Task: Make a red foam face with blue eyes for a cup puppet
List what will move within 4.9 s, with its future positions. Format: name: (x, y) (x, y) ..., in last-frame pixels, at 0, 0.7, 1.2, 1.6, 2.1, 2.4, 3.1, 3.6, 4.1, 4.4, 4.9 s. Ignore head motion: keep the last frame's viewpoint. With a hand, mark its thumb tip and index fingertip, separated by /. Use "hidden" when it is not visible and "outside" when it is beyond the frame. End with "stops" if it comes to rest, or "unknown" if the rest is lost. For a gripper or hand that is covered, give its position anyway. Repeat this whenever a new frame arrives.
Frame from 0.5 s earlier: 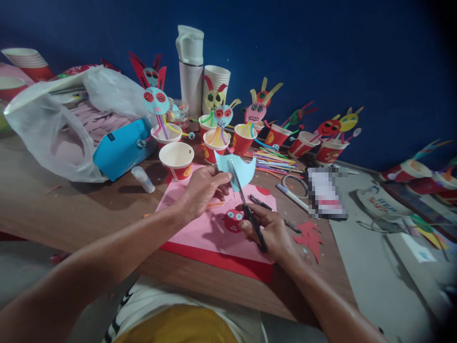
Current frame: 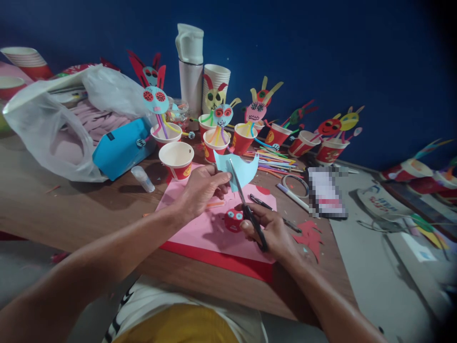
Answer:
light blue paper piece: (238, 170) (240, 172) (238, 172) (237, 174) (237, 174) (234, 174) (231, 175) (235, 178) (238, 183) stops
left hand: (231, 175)/(229, 182) (234, 178)/(231, 182) (233, 179)/(230, 181) (233, 182)/(230, 183) (233, 183)/(232, 183) (233, 183)/(232, 184) (231, 185)/(229, 184) (230, 188)/(230, 187) (228, 189)/(229, 188) stops
right hand: (236, 222)/(233, 211) (239, 225)/(237, 213) (240, 223)/(237, 215) (242, 224)/(235, 212) (244, 223)/(238, 215) (247, 226)/(238, 214) (246, 228)/(239, 215) (246, 230)/(238, 214) (247, 229)/(239, 218) (246, 233)/(239, 216) (246, 235)/(239, 218)

